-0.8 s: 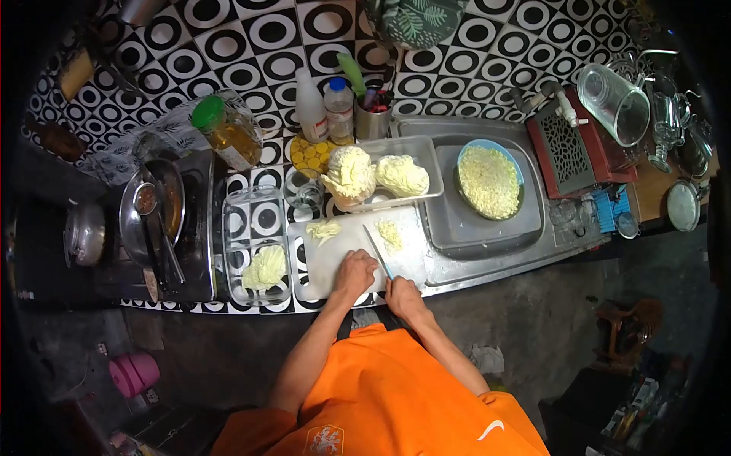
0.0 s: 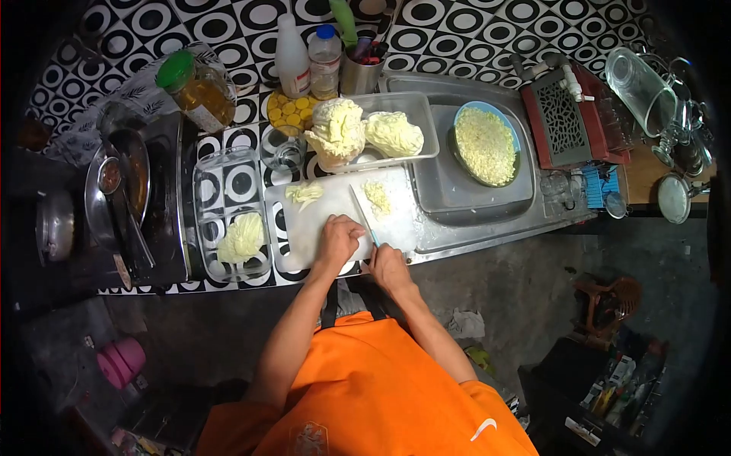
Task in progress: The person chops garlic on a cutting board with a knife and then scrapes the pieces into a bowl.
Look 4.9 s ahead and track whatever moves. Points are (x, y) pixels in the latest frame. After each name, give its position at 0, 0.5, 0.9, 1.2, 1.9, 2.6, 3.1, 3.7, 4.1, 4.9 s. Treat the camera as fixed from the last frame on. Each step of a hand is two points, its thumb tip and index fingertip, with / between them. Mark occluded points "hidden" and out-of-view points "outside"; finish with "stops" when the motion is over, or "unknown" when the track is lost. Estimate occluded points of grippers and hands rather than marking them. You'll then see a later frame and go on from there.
kitchen knife with a blue handle: (364, 219) (363, 225) (363, 226) (363, 227) (365, 228) (361, 229) (359, 223) (359, 221) (359, 227) (355, 232)
right hand: (373, 251)/(380, 260) (370, 256)/(378, 266) (370, 257)/(375, 268) (368, 259)/(374, 270) (369, 259)/(373, 273) (366, 257)/(370, 271) (365, 255)/(369, 268) (363, 255)/(367, 270) (362, 259)/(367, 272) (362, 261)/(364, 273)

